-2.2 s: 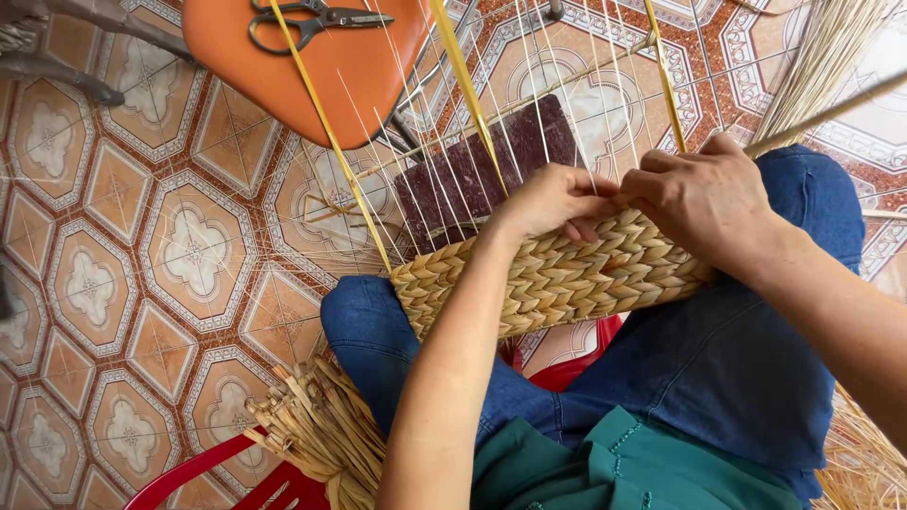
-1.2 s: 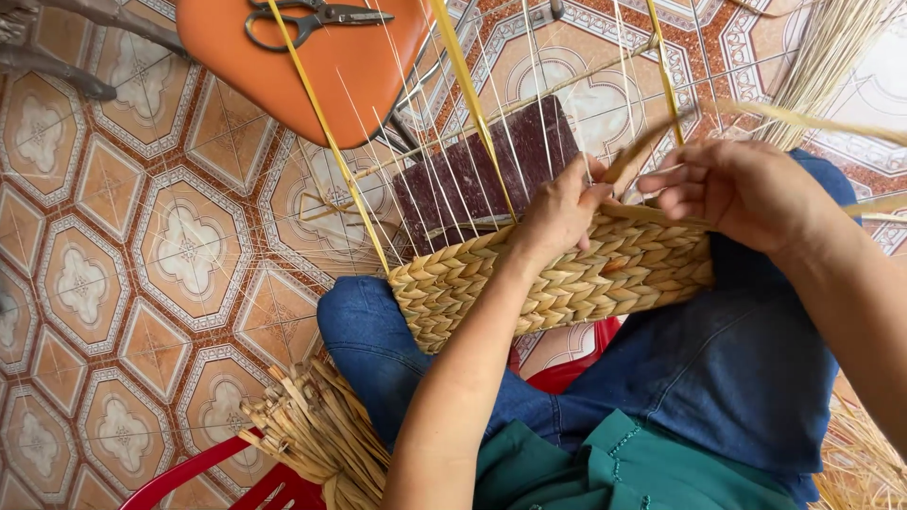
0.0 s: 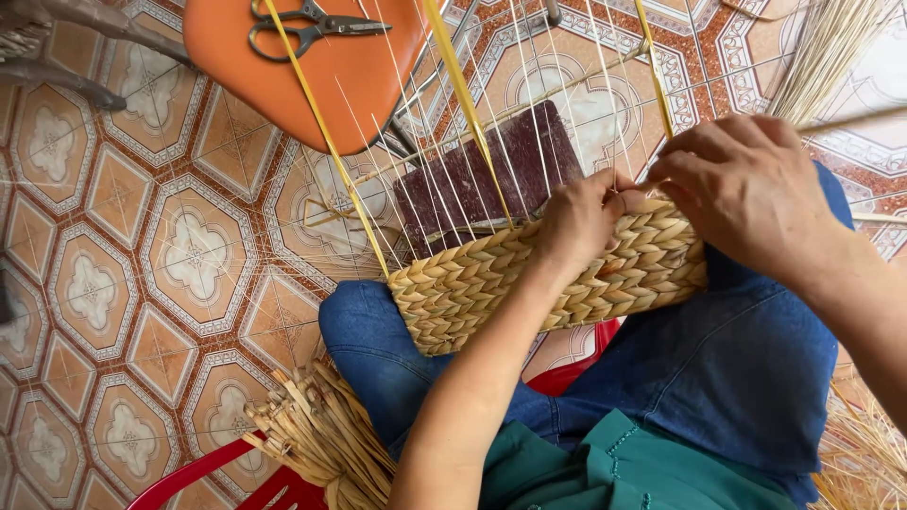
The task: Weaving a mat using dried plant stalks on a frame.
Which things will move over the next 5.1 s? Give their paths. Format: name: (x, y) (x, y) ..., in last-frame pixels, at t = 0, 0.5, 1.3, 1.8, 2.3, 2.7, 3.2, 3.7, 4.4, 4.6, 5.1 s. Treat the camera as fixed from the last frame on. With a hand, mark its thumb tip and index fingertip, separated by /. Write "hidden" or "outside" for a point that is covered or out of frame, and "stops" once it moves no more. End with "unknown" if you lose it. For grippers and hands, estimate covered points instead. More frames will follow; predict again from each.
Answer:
dried plant stalk: (872, 218) (768, 137) (665, 205) (870, 212) (713, 256) (772, 125) (705, 171) (694, 83) (694, 121) (747, 108) (678, 186)
dried plant stalk: (822, 126) (628, 89) (858, 110) (822, 134) (779, 144) (779, 121) (841, 77) (892, 206) (719, 233) (716, 221) (748, 240)
left hand: (635, 195)/(629, 192) (615, 183)/(617, 180) (601, 168)/(602, 165) (633, 175)/(625, 173) (625, 174)/(621, 166) (635, 174)/(630, 170) (657, 187)/(652, 191) (643, 178)/(638, 177) (638, 184)/(637, 173) (645, 180)/(640, 178) (636, 167)/(643, 170)
right hand: (665, 188)/(661, 168) (653, 155)/(651, 160) (685, 193)/(693, 166) (663, 210)/(650, 188) (682, 234)/(694, 220) (670, 210)/(669, 190) (719, 174)/(734, 142) (667, 180)/(668, 152) (717, 112)/(701, 121) (727, 130)/(698, 151) (685, 187)/(710, 172)

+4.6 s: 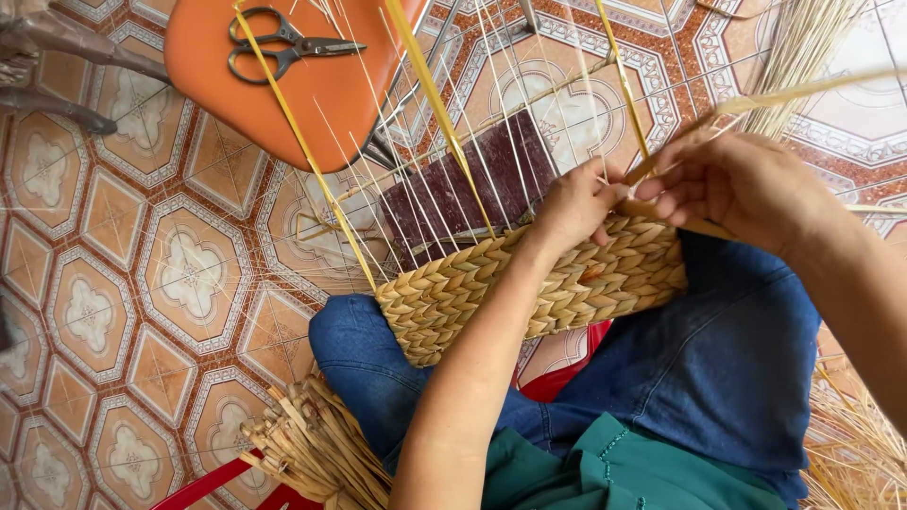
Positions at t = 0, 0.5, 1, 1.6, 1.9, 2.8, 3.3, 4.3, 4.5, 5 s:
yellow frame with woven mat: (533, 288) (533, 288) (533, 285) (533, 284) (534, 283) (538, 281) (539, 284) (547, 275) (553, 274) (555, 274)
dried plant stalk: (716, 113) (657, 191) (671, 202) (819, 119) (753, 168) (893, 170) (872, 205) (641, 137) (657, 135) (625, 152)
dried plant stalk: (694, 224) (728, 240) (671, 217) (616, 89) (617, 92) (584, 154) (605, 166) (602, 147) (576, 243) (559, 184)
left hand: (624, 187)/(620, 184) (615, 174)/(623, 176) (631, 186)/(624, 157) (628, 177)/(618, 178) (636, 169)/(634, 175) (644, 160)/(654, 160) (623, 176)/(629, 166) (623, 215)/(608, 189) (553, 269)/(555, 241) (408, 274)/(403, 267)
right hand: (697, 136)/(671, 157) (664, 191)/(688, 175) (669, 226)/(694, 200) (636, 162)/(620, 149) (645, 132)/(630, 110) (685, 185)/(685, 170) (662, 172)/(660, 165) (663, 175)/(652, 141) (671, 176)/(660, 136) (692, 167)/(673, 130)

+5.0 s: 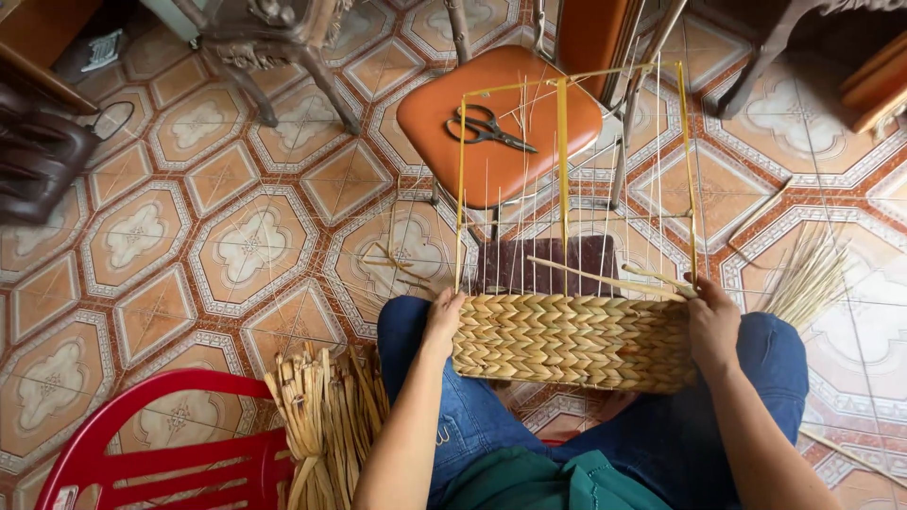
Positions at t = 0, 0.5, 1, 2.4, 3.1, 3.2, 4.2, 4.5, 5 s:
yellow frame with woven mat: (572, 340) (566, 347) (569, 343) (611, 303) (581, 313) (580, 310) (627, 334) (613, 330) (566, 344)
black scissors: (488, 130) (488, 130) (488, 130) (415, 144) hidden hidden hidden hidden hidden
orange chair with metal frame: (503, 116) (503, 116) (503, 116) (503, 116) (503, 116) (503, 116) (468, 169) (448, 166) (424, 146)
dried plant stalk: (655, 276) (679, 313) (702, 350) (787, 382) (721, 376) (731, 369) hidden hidden hidden
dried plant stalk: (602, 279) (592, 290) (639, 335) (721, 423) (652, 417) (653, 418) hidden hidden hidden
left hand: (460, 293)/(455, 289) (439, 307)/(448, 297) (429, 291)/(450, 284) (450, 131)/(447, 122) (287, 423)/(290, 429) (289, 425)/(296, 433) (483, 225)/(484, 229) (451, 219)/(452, 223) (405, 113)/(368, 120)
right hand: (694, 302)/(689, 275) (702, 314)/(700, 286) (730, 318)/(729, 293) (782, 349)/(776, 343) (723, 324)/(711, 312) (724, 320)/(714, 309) (871, 396)/(859, 390) (885, 392)/(870, 386) (869, 359)/(851, 356)

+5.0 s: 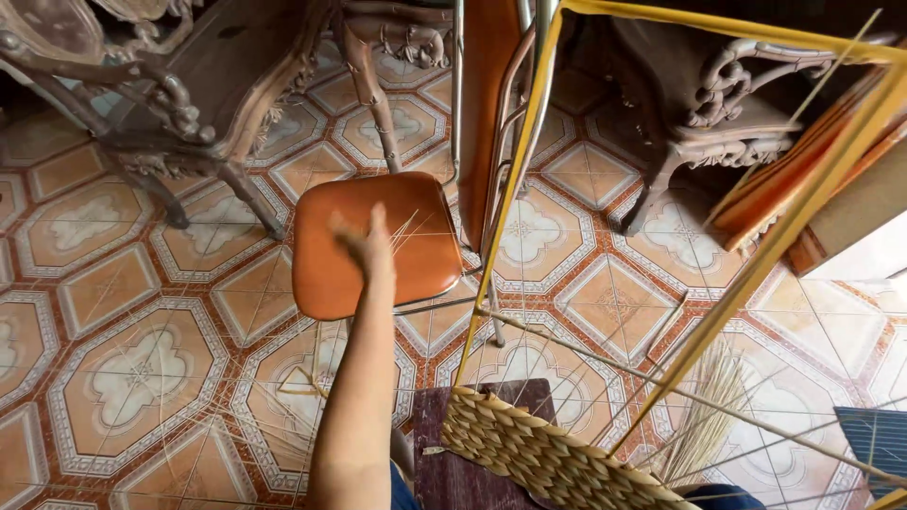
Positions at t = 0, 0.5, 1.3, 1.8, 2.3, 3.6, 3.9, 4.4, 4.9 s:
yellow frame with woven mat: (553, 456) (558, 461) (577, 460) (572, 443) (557, 445) (567, 491) (572, 489) (572, 492) (544, 486)
orange chair with metal frame: (397, 241) (397, 252) (531, 164) (521, 188) (514, 204) stops
dried plant stalk: hidden hidden outside outside (785, 489) outside outside outside (719, 487)
left hand: (378, 207)/(334, 211) (539, 63)/(507, 14) (505, 93)/(513, 38) unknown
right hand: (862, 484)/(845, 480) outside/(850, 509) (789, 494)/(779, 491) (775, 456)/(761, 448) (713, 425)/(711, 419) (716, 438)/(697, 425) (720, 436)/(702, 428) (723, 430)/(700, 417) (695, 438)/(679, 423)

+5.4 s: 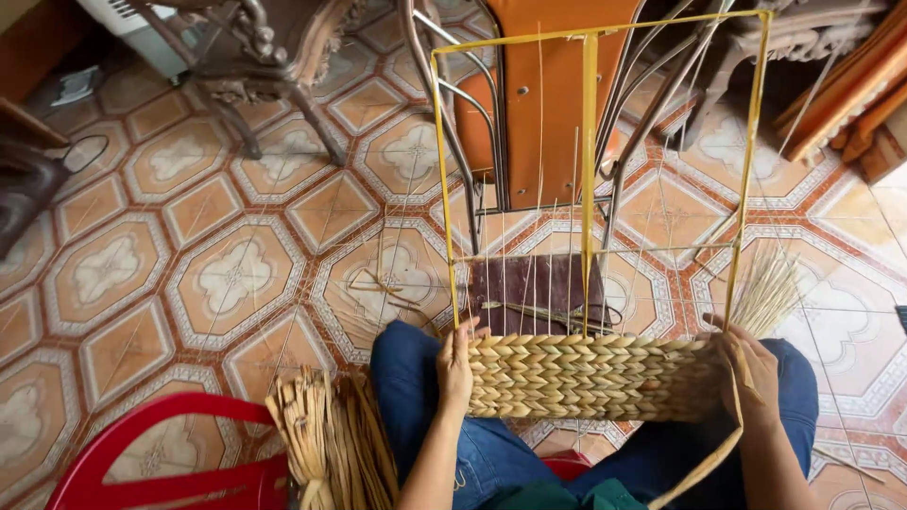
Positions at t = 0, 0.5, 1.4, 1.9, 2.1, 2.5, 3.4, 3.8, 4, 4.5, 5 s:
yellow frame with woven mat: (595, 377) (599, 367) (597, 363) (593, 363) (588, 361) (590, 367) (602, 358) (590, 355) (596, 355) (593, 352) (606, 361)
dried plant stalk: (743, 366) (731, 344) (731, 344) (756, 344) (762, 339) (748, 334) (712, 323) (770, 251) (710, 305) (666, 317) (568, 299)
dried plant stalk: (727, 446) (710, 429) (702, 423) (713, 410) (701, 402) (694, 400) (687, 373) (621, 415) (622, 416) (619, 416) (650, 252)
left hand: (458, 329)/(475, 319) (459, 330)/(468, 317) (479, 351)/(450, 320) (474, 359)/(448, 322) (471, 358)/(445, 323) (475, 360)/(444, 323) (696, 330)/(707, 320) (735, 312)/(724, 311) (750, 332)/(742, 319) (664, 344)/(690, 308) (733, 330)/(712, 318)
right hand: (728, 334)/(712, 321) (725, 328)/(712, 318) (727, 322)/(714, 304) (732, 328)/(722, 309) (724, 334)/(719, 322) (740, 330)/(738, 312) (741, 322)/(742, 301) (735, 308)/(728, 300) (723, 308)/(719, 297) (737, 301)/(735, 291) (711, 312)/(712, 301)

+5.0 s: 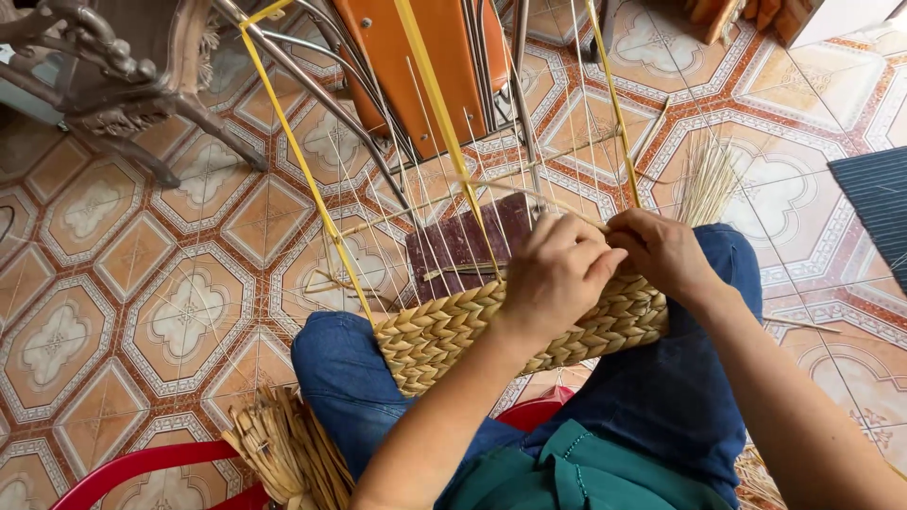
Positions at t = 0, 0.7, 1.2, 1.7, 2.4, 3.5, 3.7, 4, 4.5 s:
dried plant stalk: (475, 268) (492, 261) (474, 260) (478, 260) (476, 261) (462, 259) (459, 263) (453, 265) (453, 271)
dried plant stalk: (531, 197) (587, 300) (591, 247) (598, 199) (583, 253) (554, 267) (566, 263) (552, 258) (569, 218)
left hand: (620, 258)/(601, 249) (565, 255)/(562, 244) (568, 265)/(574, 247) (585, 235)/(583, 229) (568, 277)/(558, 248) (541, 254)/(531, 250) (557, 272)/(538, 253) (544, 266)/(538, 259) (557, 245)/(552, 237)
right hand: (614, 239)/(613, 227) (613, 244)/(606, 235) (613, 234)/(610, 222) (603, 234)/(603, 229) (597, 228)/(602, 220) (577, 244)/(578, 239) (573, 240)/(580, 233) (576, 247)/(569, 235) (570, 241)/(570, 233)

